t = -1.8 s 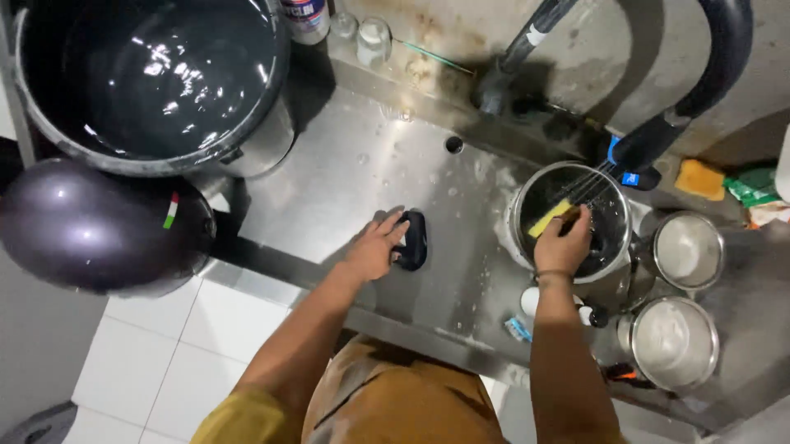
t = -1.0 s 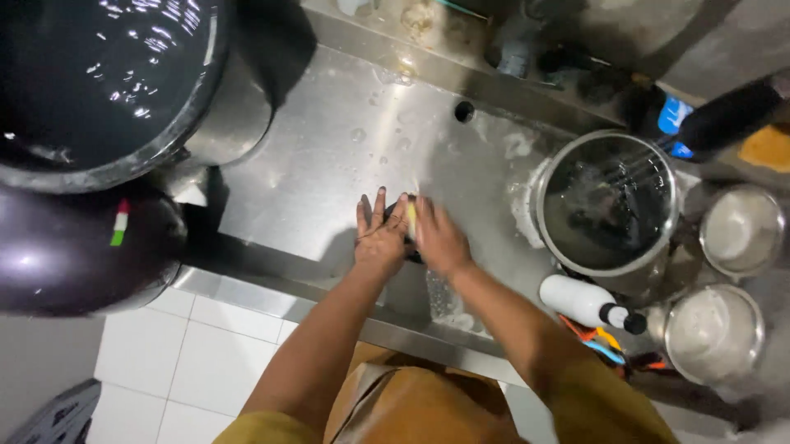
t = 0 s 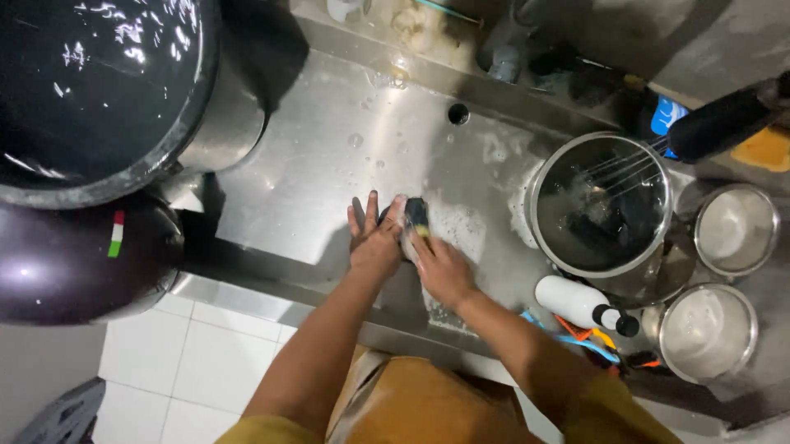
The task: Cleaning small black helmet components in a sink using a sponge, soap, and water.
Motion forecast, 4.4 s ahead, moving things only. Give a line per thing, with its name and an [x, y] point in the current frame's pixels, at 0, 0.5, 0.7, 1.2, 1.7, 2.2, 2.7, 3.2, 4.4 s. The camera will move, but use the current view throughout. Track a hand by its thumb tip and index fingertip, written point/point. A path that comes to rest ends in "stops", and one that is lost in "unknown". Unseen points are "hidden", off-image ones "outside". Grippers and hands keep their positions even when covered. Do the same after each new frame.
yellow scrub brush: [421, 234] [413, 179] [424, 247] [429, 241] [435, 234] [450, 243] [466, 253] [489, 221] [422, 215]
black helmet pad: [411, 222] [417, 236] [415, 221] [409, 232] [419, 218] [405, 220] [418, 213] [419, 248] [412, 242]
left hand: [400, 243]/[403, 216] [404, 246]/[404, 215] [405, 251]/[404, 216] [409, 241]/[397, 204] [411, 254]/[406, 209] [406, 243]/[406, 213] [412, 233]/[402, 226] [410, 222]/[404, 220] [407, 233]/[404, 234]
right hand: [418, 258]/[412, 233] [414, 188]/[417, 161] [428, 257]/[425, 234] [404, 176]/[411, 196] [439, 242]/[440, 222] [417, 181]/[403, 208] [471, 261]/[470, 245] [501, 218]/[515, 201] [423, 227]/[425, 203]

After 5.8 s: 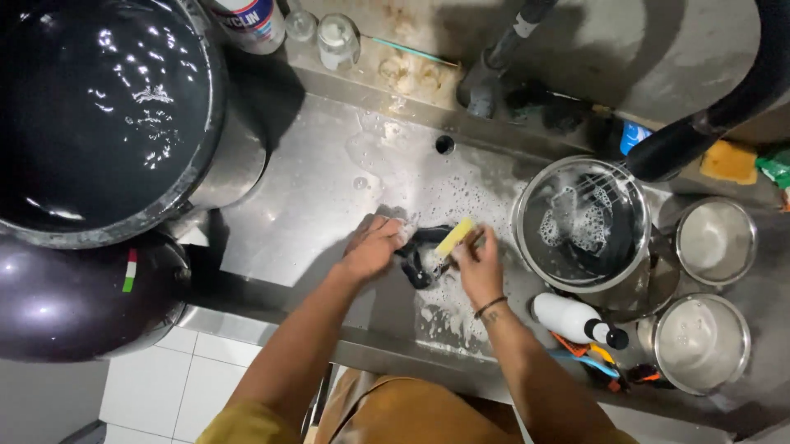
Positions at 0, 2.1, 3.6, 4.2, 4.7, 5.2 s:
yellow scrub brush: [454, 238] [417, 258] [492, 296] stops
black helmet pad: [421, 253] [429, 239] [559, 223] [532, 220] stops
left hand: [403, 240]/[404, 230] [395, 248]/[392, 257] [547, 232]/[554, 201] [520, 212]/[511, 216] [548, 191]/[523, 185] [537, 206]/[523, 214]
right hand: [457, 244]/[480, 223] [420, 261]/[422, 236] [566, 216]/[579, 193] [546, 220]/[545, 225] [561, 193]/[560, 182] [539, 203]/[539, 217]

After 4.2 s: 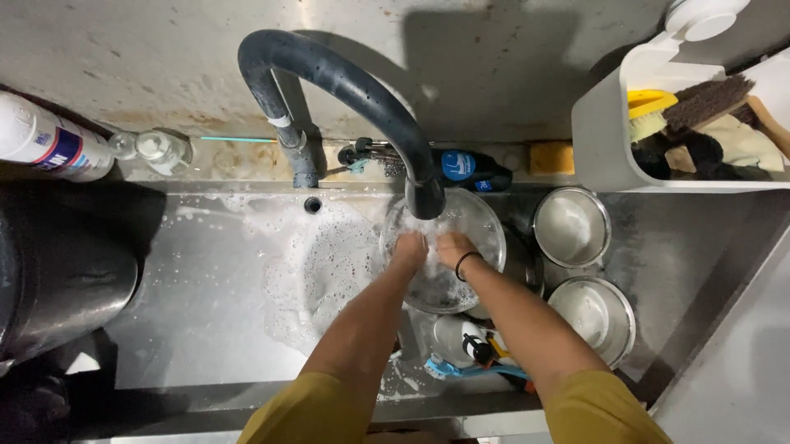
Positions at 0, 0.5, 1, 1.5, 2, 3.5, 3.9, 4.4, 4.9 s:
black helmet pad: [431, 250] [432, 254] [432, 252] [431, 254] [438, 248] [427, 231] [430, 239] [344, 298] [329, 319]
left hand: [423, 244]/[418, 248] [427, 224]/[410, 222] [424, 239]/[418, 248] [419, 226]/[414, 236] [430, 226]/[421, 235] [310, 286]/[310, 285] [299, 308]/[300, 304] [325, 266]/[323, 273] [307, 288]/[313, 300]
right hand: [435, 250]/[438, 253] [436, 224]/[437, 212] [428, 235]/[434, 246] [427, 228]/[429, 223] [432, 226]/[437, 222] [440, 215]/[447, 215] [430, 218]/[444, 222] [351, 255]/[352, 245] [327, 278]/[342, 279]

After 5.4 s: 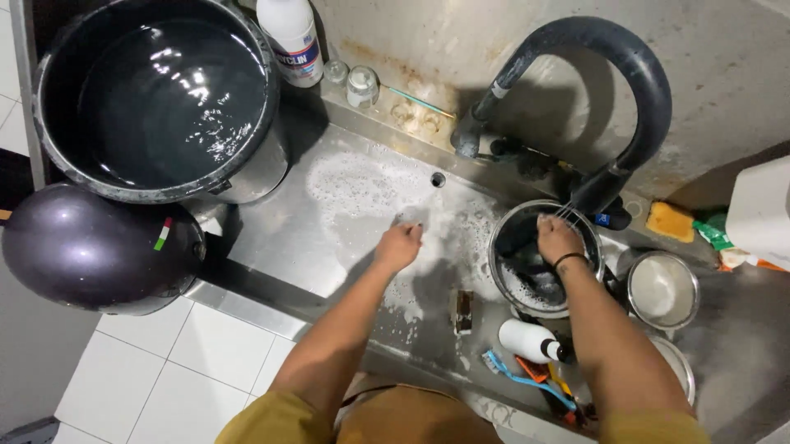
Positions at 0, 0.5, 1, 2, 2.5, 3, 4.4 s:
black helmet pad: [523, 247] [524, 250] [449, 256] [518, 243] [520, 250] [440, 264] [524, 253]
left hand: [423, 230]/[421, 238] [376, 253]/[375, 253] [445, 213]/[440, 227] [386, 220]/[391, 227] [409, 230]/[409, 235] [453, 211]/[441, 222] [413, 229]/[415, 233]
right hand: [535, 217]/[540, 217] [529, 237]/[538, 234] [457, 224]/[453, 214] [536, 219]/[541, 223] [537, 226]/[543, 227] [455, 232]/[454, 219] [543, 230]/[549, 231]

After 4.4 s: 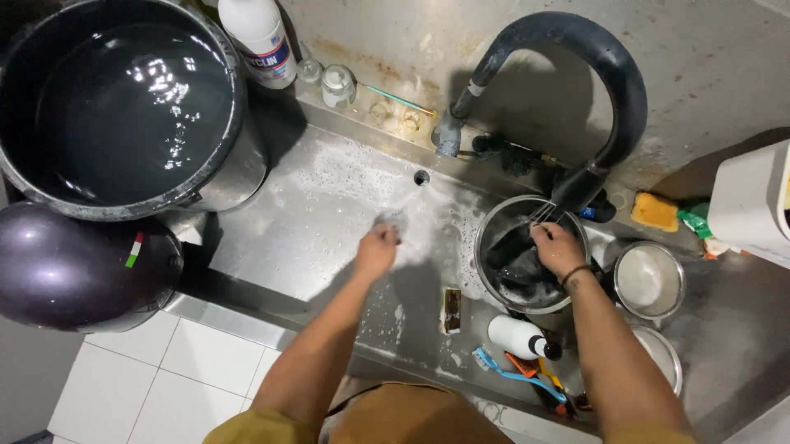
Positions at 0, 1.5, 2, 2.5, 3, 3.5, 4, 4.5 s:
black helmet pad: [510, 247] [507, 256] [476, 244] [397, 273] [482, 231] [483, 234] [483, 238] [484, 241]
left hand: [396, 229]/[399, 232] [373, 229]/[375, 237] [469, 224]/[460, 223] [399, 225]/[399, 240] [389, 216]/[387, 221] [367, 232]/[369, 238] [360, 235]/[362, 240] [428, 220]/[428, 227]
right hand: [528, 224]/[534, 224] [518, 224]/[520, 232] [499, 219]/[496, 211] [411, 229]/[406, 239] [505, 213]/[503, 217] [512, 235]/[516, 248] [508, 227]/[512, 235] [501, 224]/[504, 220]

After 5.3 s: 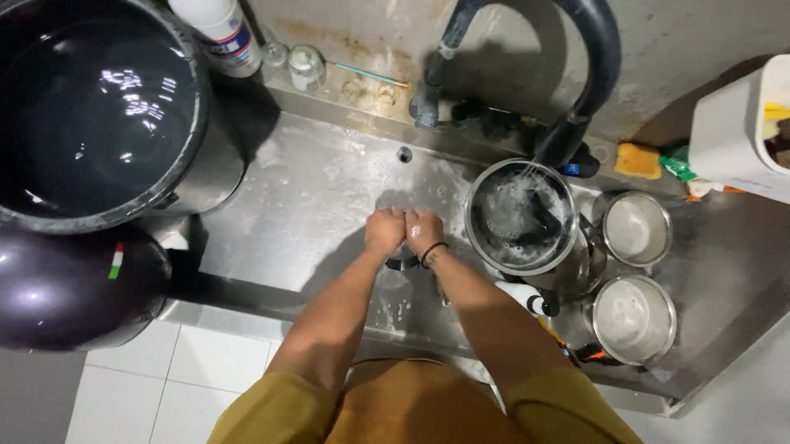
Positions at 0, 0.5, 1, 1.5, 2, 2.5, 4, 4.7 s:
black helmet pad: [402, 257] [491, 245] [493, 240] [495, 234] [403, 239] [397, 234] [410, 204] hidden
left hand: [401, 208]/[402, 221] [492, 214]/[485, 212] [481, 208]/[474, 214] [496, 193]/[484, 210] [407, 196]/[396, 206] [392, 198]/[380, 209] [317, 232]/[316, 235] unknown
right hand: [411, 214]/[412, 225] [502, 207]/[499, 214] [483, 222]/[485, 226] [510, 191]/[502, 195] [403, 208]/[407, 206] [392, 205]/[392, 217] [424, 194]/[431, 182] unknown

